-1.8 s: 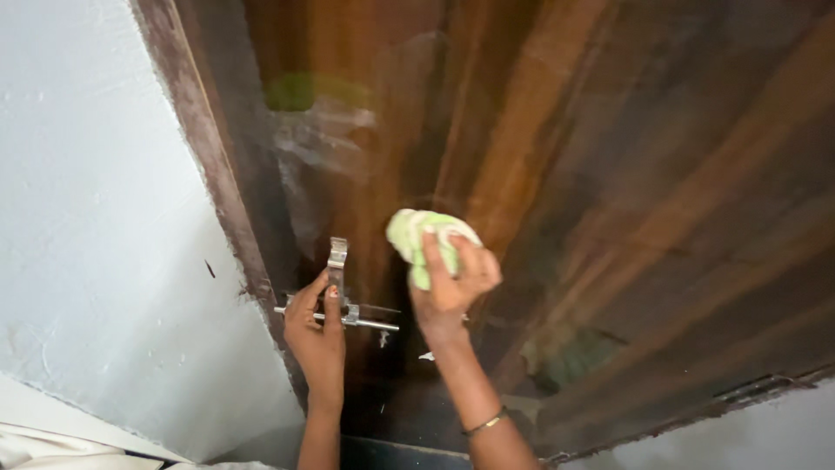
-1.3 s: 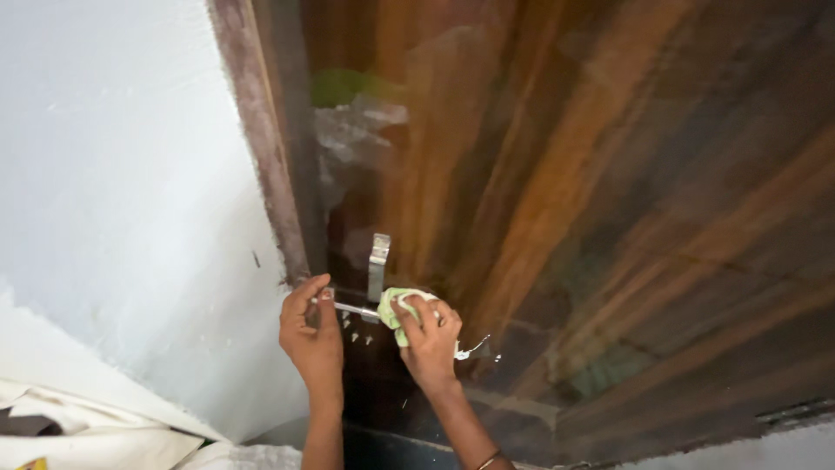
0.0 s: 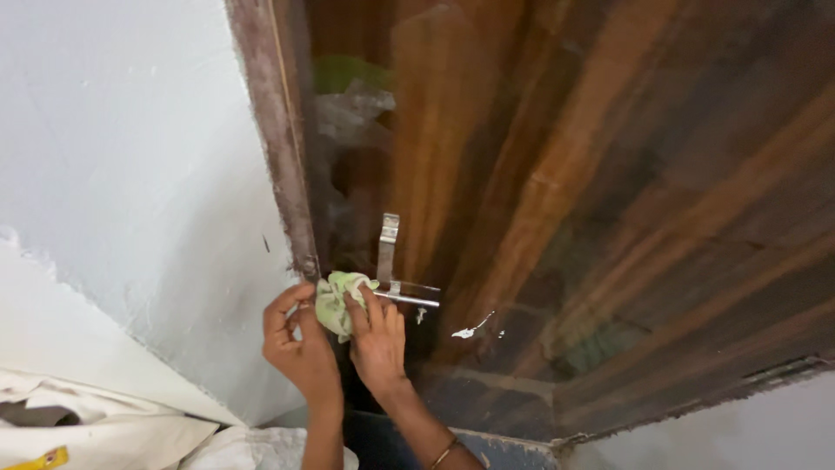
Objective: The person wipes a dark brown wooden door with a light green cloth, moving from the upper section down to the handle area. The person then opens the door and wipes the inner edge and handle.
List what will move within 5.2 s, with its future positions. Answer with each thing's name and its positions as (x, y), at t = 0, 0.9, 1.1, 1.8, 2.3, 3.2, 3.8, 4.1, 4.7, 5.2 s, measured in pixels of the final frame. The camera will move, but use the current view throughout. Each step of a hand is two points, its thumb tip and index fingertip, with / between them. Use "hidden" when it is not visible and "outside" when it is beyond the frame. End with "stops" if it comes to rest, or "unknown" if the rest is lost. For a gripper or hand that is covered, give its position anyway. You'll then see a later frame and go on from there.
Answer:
light green cloth: (342, 299) (508, 258) (473, 282) (641, 309) (666, 349) (695, 369) (769, 351) (692, 373) (648, 357) (594, 336)
left hand: (305, 306)/(307, 290) (397, 296)/(400, 280) (442, 293)/(442, 271) (576, 314)/(568, 276) (690, 336)/(690, 284) (646, 318)/(639, 272) (648, 318)/(638, 272) (642, 318)/(635, 274) (650, 327)/(639, 279) (558, 384)/(534, 334)
right hand: (360, 335)/(349, 298) (484, 286)/(497, 250) (467, 310)/(462, 277) (623, 324)/(672, 300) (633, 357)/(672, 341) (676, 383)/(727, 365) (743, 366)/(814, 341) (675, 386)/(728, 372) (651, 358)/(680, 357) (590, 336)/(622, 334)

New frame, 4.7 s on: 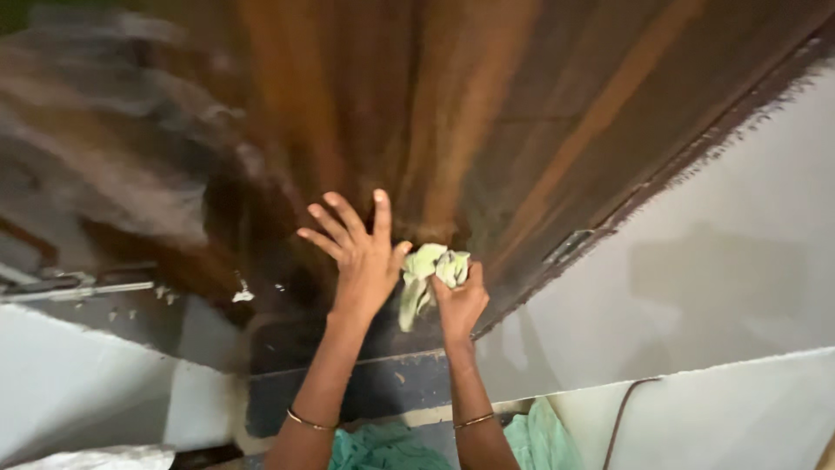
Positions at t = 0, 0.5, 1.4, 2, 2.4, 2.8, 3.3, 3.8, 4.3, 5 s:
light green cloth: (431, 272) (362, 267) (202, 288) (140, 315) (163, 307) (105, 338) (141, 324) (88, 311) (50, 321) (80, 326)
left hand: (407, 245)/(377, 196) (325, 329)/(293, 283) (201, 322)/(181, 292) (115, 349)/(110, 313) (174, 330)/(182, 317) (101, 362)/(113, 344) (164, 330)/(159, 317) (101, 325)/(100, 312) (32, 323)/outside (103, 318)/(73, 320)
right hand: (434, 272)/(461, 264) (358, 269)/(389, 257) (213, 296)/(226, 273) (142, 330)/(169, 305) (125, 338)/(108, 311) (74, 361)/(91, 343) (128, 336)/(142, 305) (117, 339)/(120, 307) (90, 367)/(98, 311) (181, 354)/(179, 319)

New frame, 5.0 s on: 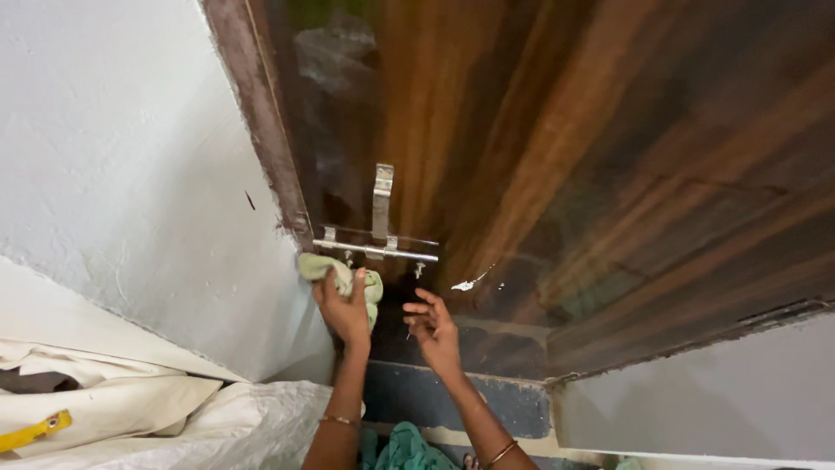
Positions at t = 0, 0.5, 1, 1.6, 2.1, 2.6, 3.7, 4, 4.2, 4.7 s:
light green cloth: (339, 278) (368, 290) (374, 317) (356, 286) (414, 307) (502, 314) (571, 298) (612, 272) (635, 288) (750, 294)
left hand: (359, 276)/(333, 272) (368, 283)/(350, 271) (370, 305)/(358, 289) (347, 282)/(339, 278) (409, 288)/(394, 286) (498, 291)/(494, 291) (484, 275)/(491, 267) (603, 281)/(617, 271) (655, 290)/(678, 277) (676, 289)/(692, 239)
right hand: (415, 322)/(418, 292) (432, 319)/(433, 291) (430, 322)/(431, 296) (440, 323)/(441, 299) (466, 333)/(466, 313) (495, 341)/(514, 307) (578, 304)/(591, 294) (578, 285)/(593, 267) (589, 298)/(607, 280) (737, 296)/(785, 279)

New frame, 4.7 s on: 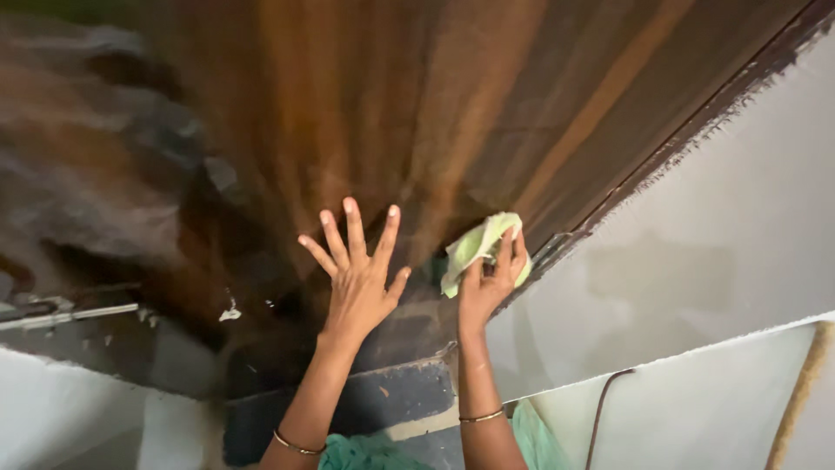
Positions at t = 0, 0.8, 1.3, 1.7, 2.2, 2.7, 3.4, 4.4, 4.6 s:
light green cloth: (484, 251) (485, 280) (453, 233) (417, 285) (403, 290) (482, 207) (494, 211) (517, 203) (496, 193)
left hand: (405, 268)/(393, 216) (401, 258)/(384, 210) (399, 265)/(386, 210) (402, 274)/(388, 220) (400, 284)/(374, 239) (451, 232)/(432, 172) (402, 207)/(374, 140) (402, 209)/(370, 137) (390, 222)/(351, 151)
right hand: (476, 256)/(506, 229) (490, 275)/(504, 264) (449, 252)/(473, 215) (431, 281)/(435, 256) (438, 291)/(441, 247) (465, 238)/(502, 215) (461, 217)/(517, 197) (488, 207)/(541, 183) (454, 204)/(527, 172)

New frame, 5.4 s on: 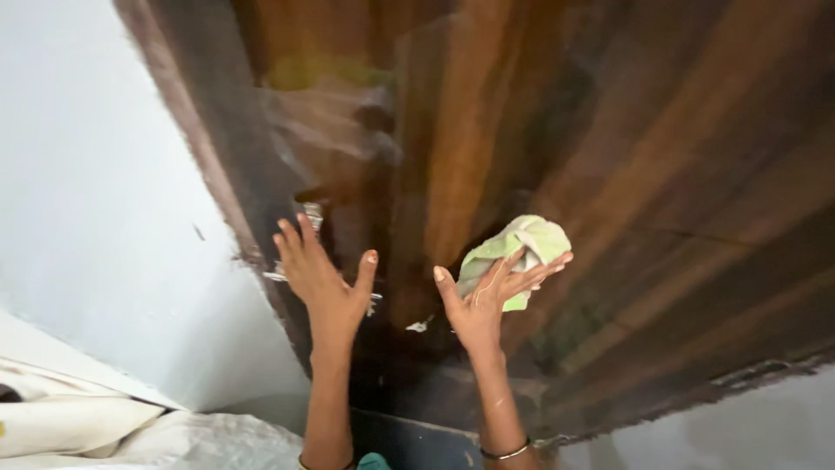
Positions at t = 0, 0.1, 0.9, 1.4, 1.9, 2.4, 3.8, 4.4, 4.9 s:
light green cloth: (517, 255) (490, 242) (473, 261) (435, 262) (523, 248) (412, 185) (291, 149) (442, 255) (492, 249)
left hand: (375, 252)/(304, 216) (368, 253)/(301, 217) (344, 260)/(303, 213) (336, 259)/(302, 213) (333, 257)/(301, 213) (333, 257)/(302, 212) (274, 245)/(252, 217) (320, 258)/(318, 240) (378, 265)/(374, 245)
right hand: (435, 269)/(522, 248) (412, 263)/(495, 231) (430, 264)/(476, 260) (404, 276)/(421, 253) (491, 245)/(554, 254) (375, 196)/(383, 175) (270, 158)/(245, 137) (419, 268)/(413, 250) (486, 268)/(485, 243)

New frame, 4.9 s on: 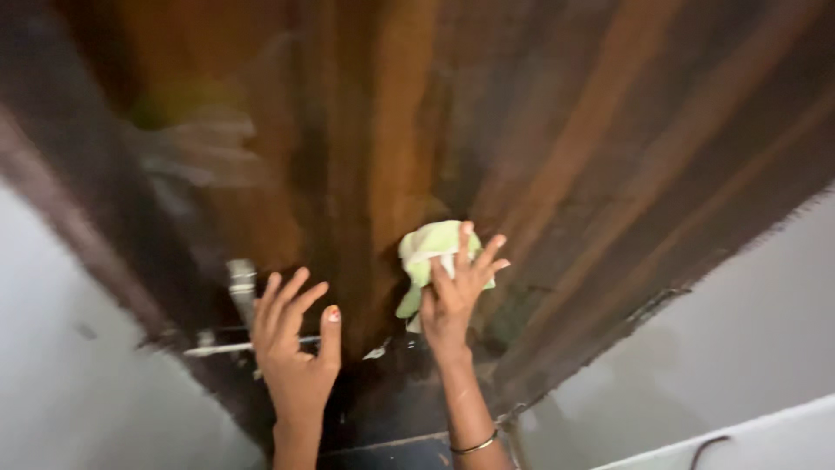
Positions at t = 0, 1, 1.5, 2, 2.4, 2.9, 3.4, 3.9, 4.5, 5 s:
light green cloth: (438, 258) (696, 238) (673, 225) (710, 219) (606, 168) (416, 149) (321, 327) (204, 215) (210, 348) (319, 222)
left hand: (334, 306)/(324, 286) (584, 261)/(557, 219) (569, 258)/(541, 218) (580, 274)/(551, 224) (511, 290)/(480, 237) (372, 324)/(316, 280) (237, 351)/(194, 322) (115, 400)/(70, 372) (103, 401)/(75, 372) (174, 328)/(152, 297)
right hand: (435, 277)/(431, 255) (681, 244)/(705, 221) (644, 238)/(708, 224) (682, 225)/(749, 215) (579, 179)/(612, 153) (389, 161)/(392, 113) (316, 341)/(297, 333) (211, 238)/(164, 204) (159, 375)/(145, 345) (322, 227)/(299, 208)

